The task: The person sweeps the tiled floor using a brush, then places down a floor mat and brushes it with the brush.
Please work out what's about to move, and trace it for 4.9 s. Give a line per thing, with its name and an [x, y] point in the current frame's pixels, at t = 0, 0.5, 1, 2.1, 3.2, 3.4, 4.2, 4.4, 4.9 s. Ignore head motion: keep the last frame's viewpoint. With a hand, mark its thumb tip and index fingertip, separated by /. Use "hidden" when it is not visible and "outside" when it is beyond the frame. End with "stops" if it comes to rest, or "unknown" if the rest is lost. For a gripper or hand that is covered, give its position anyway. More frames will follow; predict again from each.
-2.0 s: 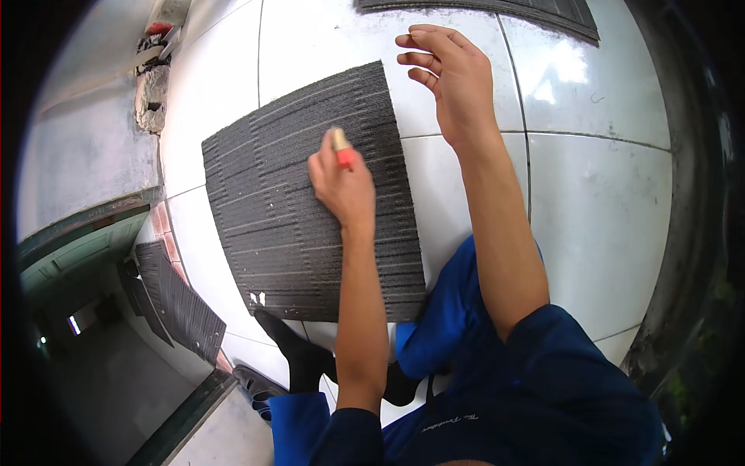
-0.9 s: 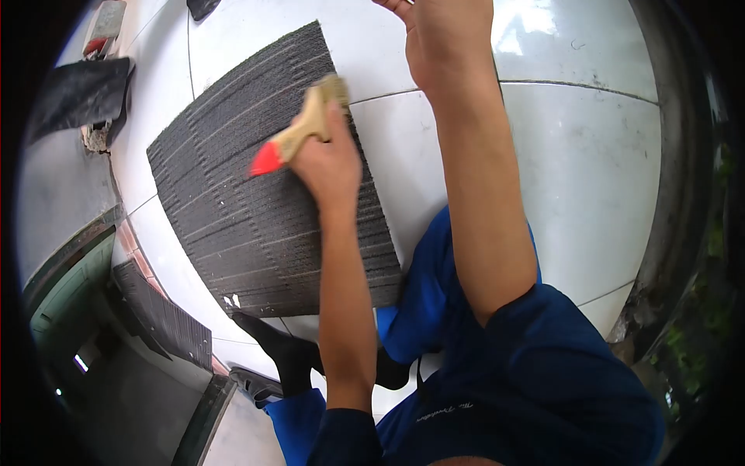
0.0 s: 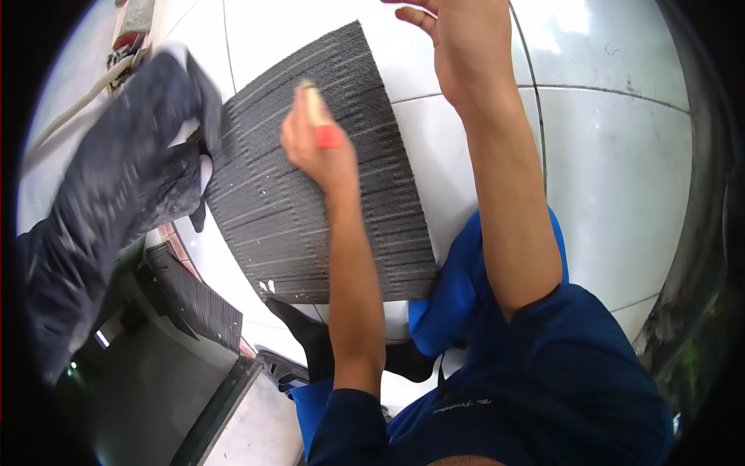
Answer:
wooden brush with red-tipped handle: [318, 114] [256, 119] [334, 159] [662, 89] [695, 87] [616, 17] [663, 32] [693, 88] [371, 2]
left hand: [322, 102]/[302, 95] [276, 112]/[271, 112] [355, 128]/[343, 115] unknown
right hand: outside outside [326, 107]/[313, 85] [658, 85]/[652, 75] [684, 68]/[687, 68] [610, 12]/[607, 2] [661, 24]/[660, 30] [693, 80]/[690, 80] [356, 10]/outside

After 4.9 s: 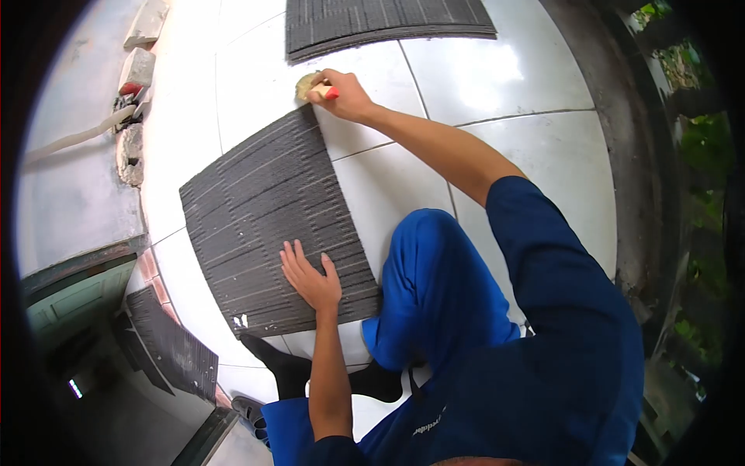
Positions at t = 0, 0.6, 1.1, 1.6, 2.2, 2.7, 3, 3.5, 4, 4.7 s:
wooden brush with red-tipped handle: [318, 89] [561, 67] [399, 67] [381, 51] [385, 55] [548, 58] [452, 42] [539, 53] [378, 65] [394, 65]
right hand: [308, 95]/[319, 84] [553, 63]/[561, 62] [393, 72]/[397, 61] [374, 52]/[372, 40] [380, 63]/[376, 47] [544, 57]/[547, 52] [450, 49]/[442, 35] [540, 55]/[547, 55] [384, 74]/[369, 61] [404, 74]/[400, 66]

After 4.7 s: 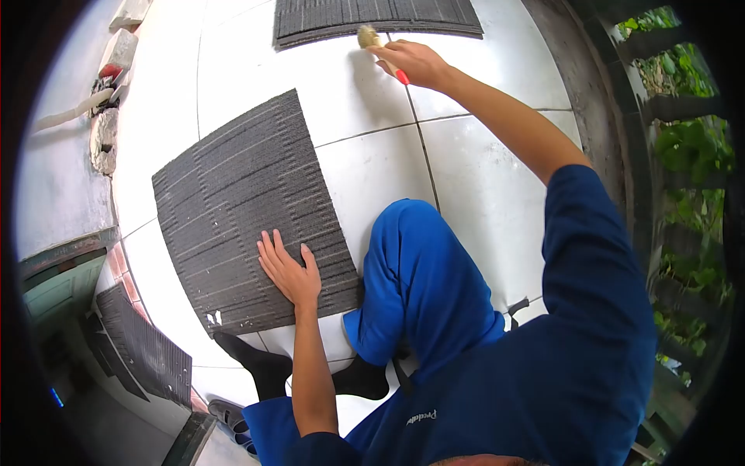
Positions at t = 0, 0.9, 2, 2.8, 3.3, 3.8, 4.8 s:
wooden brush with red-tipped handle: [383, 56] [453, 190] [612, 135] [561, 113] [602, 114] [581, 198] [569, 240]
left hand: [304, 247]/[276, 232] [304, 248]/[278, 233] [310, 264]/[286, 250] [311, 262]/[287, 248] [313, 268]/[289, 255] stops
right hand: [392, 66]/[388, 57] [457, 190]/[443, 166] [603, 130]/[606, 129] [558, 120]/[560, 98] [599, 111]/[604, 106] [578, 204]/[584, 184] [565, 250]/[572, 225]

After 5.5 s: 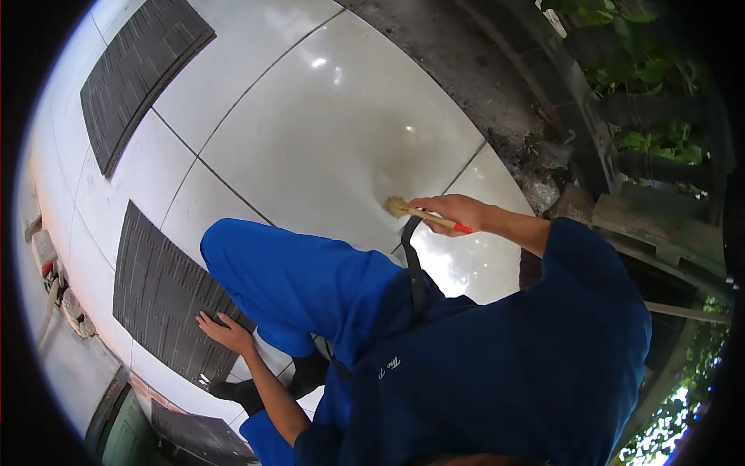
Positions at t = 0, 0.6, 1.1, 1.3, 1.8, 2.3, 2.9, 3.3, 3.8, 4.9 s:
wooden brush with red-tipped handle: [427, 216] [520, 181] [493, 222] [533, 154] [229, 310] [185, 335] [207, 355] [206, 358] [208, 408] [222, 394]
left hand: [222, 314]/[203, 312] [222, 321]/[203, 314] [230, 328]/[211, 324] [233, 328]/[213, 326] [243, 330]/[219, 328] [220, 362]/[189, 351] [204, 352]/[182, 346] [205, 357]/[198, 348] [201, 403]/[197, 403] [218, 387]/[213, 381]
right hand: [435, 224]/[414, 205] [513, 186]/[517, 168] [489, 229]/[494, 225] [532, 152]/[541, 139] [230, 315]/[202, 298] [190, 334]/[178, 333] [210, 344]/[191, 345] [197, 332]/[182, 325] [198, 329]/[189, 326] [197, 330]/[192, 327]

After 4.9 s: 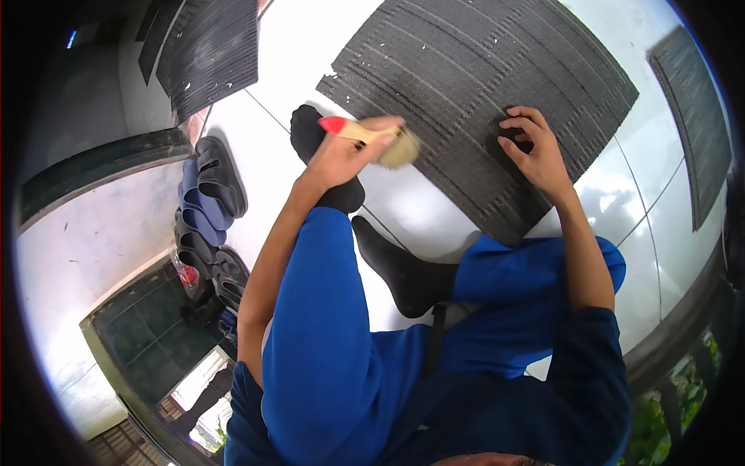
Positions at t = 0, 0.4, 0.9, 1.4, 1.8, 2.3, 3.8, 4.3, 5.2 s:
wooden brush with red-tipped handle: [369, 136] [289, 81] [305, 78] [297, 82] [292, 93] [281, 74] [304, 44] [333, 43] [423, 56]
left hand: [390, 136]/[393, 119] [302, 69]/[296, 57] [319, 68]/[318, 57] [309, 72]/[306, 60] [304, 89]/[304, 75] [291, 71]/[290, 56] [320, 35]/[318, 25] [343, 40]/[341, 34] [440, 61]/[445, 46]

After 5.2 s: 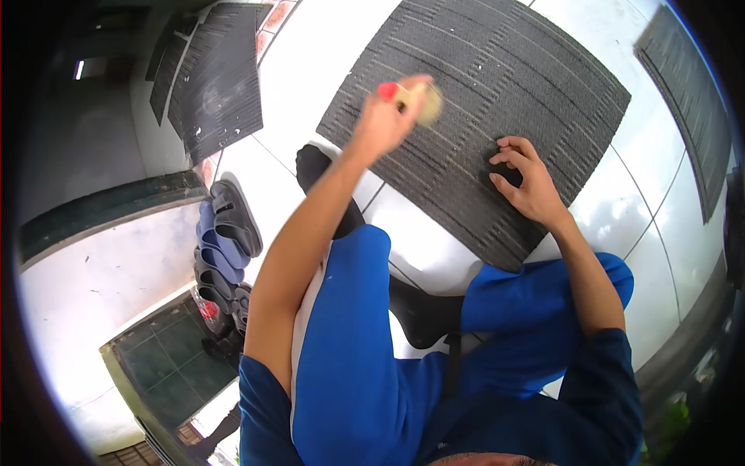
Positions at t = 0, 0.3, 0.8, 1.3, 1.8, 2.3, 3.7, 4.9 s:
wooden brush with red-tipped handle: [409, 98] [307, 79] [330, 68] [329, 60] [330, 82] [329, 91] [353, 145] [479, 82]
left hand: [424, 101]/[429, 84] [315, 75]/[311, 60] [341, 67]/[340, 50] [340, 59]/[338, 47] [336, 80]/[337, 62] [333, 94]/[337, 66] [364, 145]/[365, 121] [486, 88]/[494, 67]
right hand: [499, 178]/[499, 162] [498, 178]/[498, 160] [498, 177]/[498, 160] [500, 179]/[500, 163] [500, 178]/[500, 163] [500, 179]/[499, 163] [476, 232]/[469, 222] [482, 211]/[477, 204]

